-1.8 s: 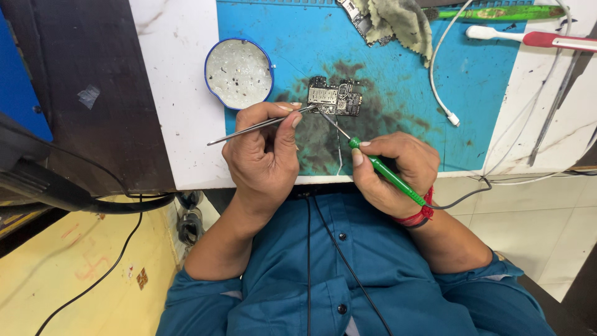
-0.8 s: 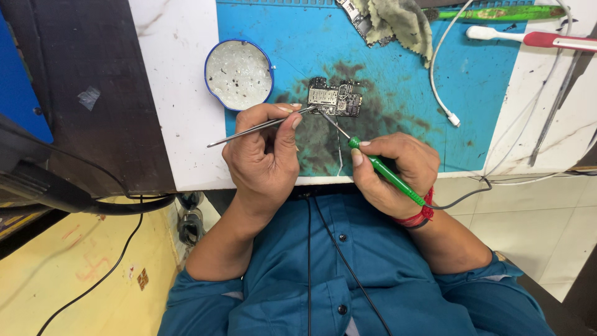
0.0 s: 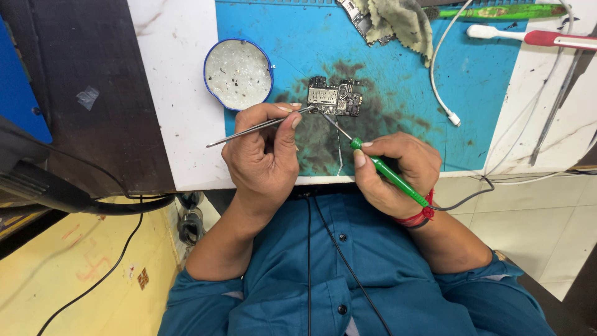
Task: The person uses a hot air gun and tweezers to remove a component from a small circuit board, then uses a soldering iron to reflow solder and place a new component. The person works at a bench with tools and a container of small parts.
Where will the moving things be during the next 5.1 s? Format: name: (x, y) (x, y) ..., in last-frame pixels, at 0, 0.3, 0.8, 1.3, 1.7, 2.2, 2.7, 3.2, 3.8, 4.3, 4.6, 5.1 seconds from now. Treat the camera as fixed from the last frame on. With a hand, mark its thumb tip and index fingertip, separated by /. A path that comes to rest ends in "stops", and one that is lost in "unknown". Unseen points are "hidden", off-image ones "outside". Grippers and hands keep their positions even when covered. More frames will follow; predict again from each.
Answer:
metal tweezers: (260, 127) (260, 127) (260, 126) (259, 125) (249, 129) (259, 127) (266, 126) (264, 129) (269, 144) (283, 137) (287, 136) (288, 133)
green soldering iron: (378, 163) (377, 162) (377, 162) (380, 158) (387, 152) (364, 137) (347, 116) (350, 107) (357, 98) (391, 154) stops
small black circuit board with silver SIM slot: (334, 98) (334, 98) (334, 98) (334, 98) (334, 98) (331, 97) (312, 97) (309, 86) (314, 85) stops
left hand: (296, 117)/(284, 111) (295, 117)/(284, 111) (295, 117)/(283, 111) (293, 116)/(281, 110) (286, 120)/(272, 108) (292, 118)/(282, 113) (302, 119)/(293, 115) (298, 119)/(286, 111) (304, 126)/(288, 119) (311, 123)/(298, 119) (315, 121)/(304, 116) (316, 120)/(305, 115)
right hand: (359, 150)/(370, 146) (359, 150)/(368, 146) (359, 149)/(368, 145) (366, 146)/(375, 141) (367, 146)/(369, 130) (337, 150)/(353, 118) (347, 129)/(331, 93) (332, 118)/(332, 88) (335, 108)/(341, 79) (377, 144)/(387, 134) stops

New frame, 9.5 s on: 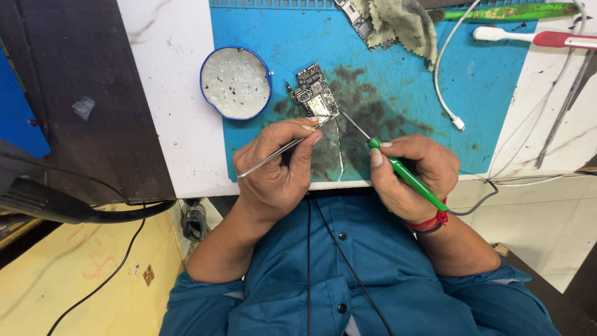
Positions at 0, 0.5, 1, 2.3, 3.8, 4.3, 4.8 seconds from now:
metal tweezers: (287, 147) (275, 144) (276, 144) (276, 144) (277, 144) (284, 146) (285, 145)
left hand: (316, 133)/(305, 129) (308, 130)/(294, 126) (308, 129)/(294, 124) (308, 129)/(295, 125) (309, 129)/(296, 125) (316, 132)/(305, 126) (317, 129)/(306, 125)

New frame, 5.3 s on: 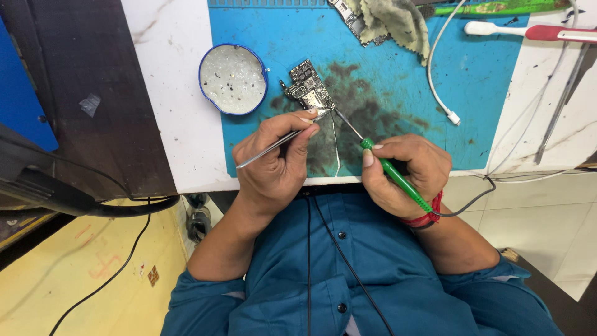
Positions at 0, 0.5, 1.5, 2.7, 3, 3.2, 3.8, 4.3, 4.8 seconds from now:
right hand: (369, 150)/(381, 148) (369, 150)/(381, 149) (363, 144)/(373, 137) (375, 148)/(386, 146) stops

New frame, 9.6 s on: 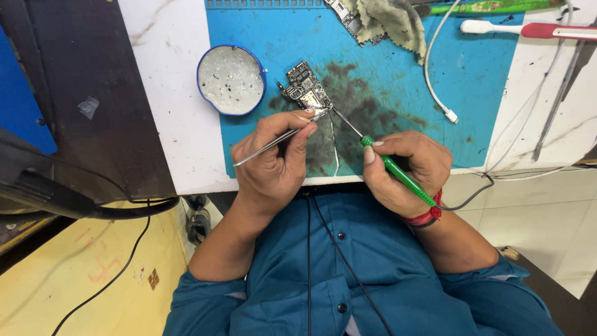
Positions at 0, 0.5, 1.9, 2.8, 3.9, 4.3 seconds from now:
metal tweezers: (281, 138) (252, 140) (240, 140) (264, 133) stops
green soldering iron: (385, 160) (392, 145) (368, 110) (384, 155) stops
small black circuit board with silver SIM slot: (304, 88) (304, 88) (322, 104) (316, 101) stops
left hand: (311, 124)/(300, 121) (291, 128)/(273, 117) (272, 132)/(255, 124) (293, 122)/(282, 116) stops
right hand: (369, 148)/(382, 146) (366, 145)/(371, 117) (330, 129)/(355, 85) (366, 143)/(376, 139) (363, 145)/(372, 142) (363, 145)/(372, 142)

